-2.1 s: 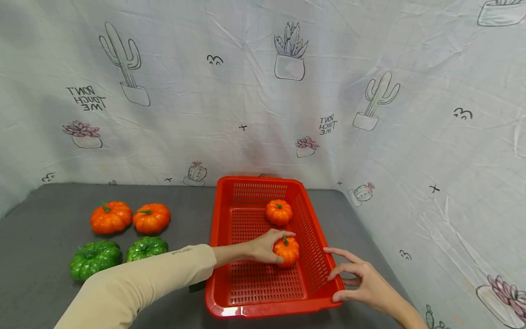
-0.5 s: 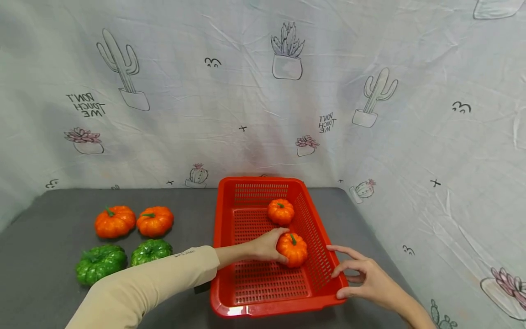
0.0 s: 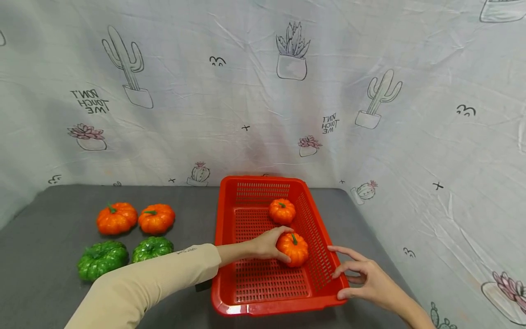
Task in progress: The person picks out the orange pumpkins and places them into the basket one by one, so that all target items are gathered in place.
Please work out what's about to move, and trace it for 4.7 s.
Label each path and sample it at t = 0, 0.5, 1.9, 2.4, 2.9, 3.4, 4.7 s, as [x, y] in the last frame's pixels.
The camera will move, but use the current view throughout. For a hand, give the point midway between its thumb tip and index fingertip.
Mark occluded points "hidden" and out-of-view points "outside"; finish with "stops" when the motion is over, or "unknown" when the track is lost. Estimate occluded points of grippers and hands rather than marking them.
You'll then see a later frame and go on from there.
orange toy pumpkin: [117, 218] [117, 218] [117, 218] [117, 218] [117, 218] [117, 218] [102, 217]
left hand: [291, 248] [287, 241] [133, 232] [91, 218] [88, 212] [102, 210] [105, 207]

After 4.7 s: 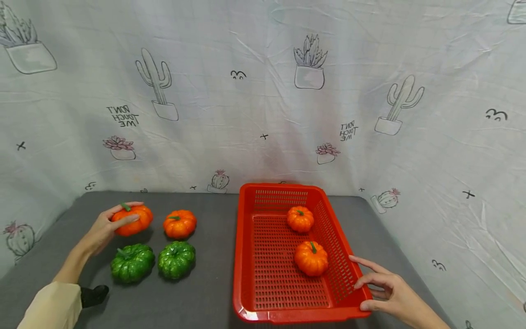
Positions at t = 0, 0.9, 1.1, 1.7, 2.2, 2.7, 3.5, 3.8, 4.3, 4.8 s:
orange toy pumpkin: [132, 220] [133, 213] [141, 210] [192, 203] [229, 198] [257, 201] [269, 200] stops
left hand: [135, 211] [137, 205] [144, 201] [197, 194] [235, 192] [260, 195] [275, 194] [277, 196] [276, 199] [276, 201]

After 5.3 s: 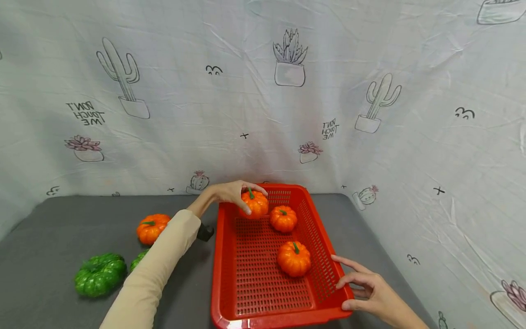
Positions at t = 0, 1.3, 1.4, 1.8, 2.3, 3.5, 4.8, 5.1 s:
orange toy pumpkin: [253, 205] [251, 221] [251, 221] [249, 221] stops
left hand: [256, 206] [253, 226] [252, 226] [251, 226] [249, 226] [247, 219] [164, 208] [157, 214]

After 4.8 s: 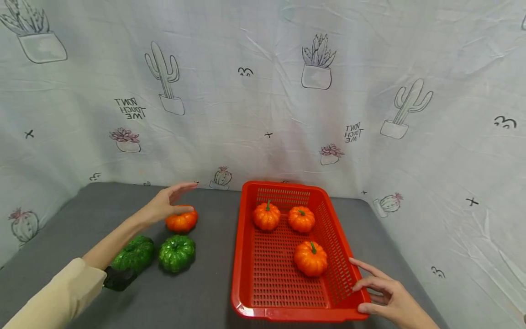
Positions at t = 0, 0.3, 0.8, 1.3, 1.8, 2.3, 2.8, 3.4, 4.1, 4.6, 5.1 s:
orange toy pumpkin: [182, 219] [182, 219] [182, 219] [182, 219] [182, 219] [182, 219] [182, 218] [183, 198] [197, 228] [208, 241] [218, 245]
left hand: [193, 198] [186, 203] [181, 206] [184, 201] [192, 203] [185, 210] [182, 219] [185, 198] [201, 226] [215, 239] [226, 242]

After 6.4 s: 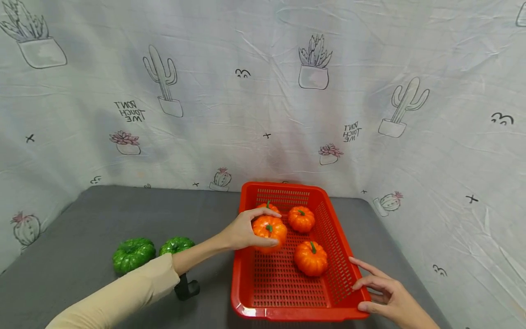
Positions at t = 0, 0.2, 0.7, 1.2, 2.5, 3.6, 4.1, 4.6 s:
orange toy pumpkin: [269, 233] [272, 233] [276, 226] [275, 233] [272, 253] stops
left hand: [277, 232] [279, 235] [283, 229] [282, 238] [276, 259] stops

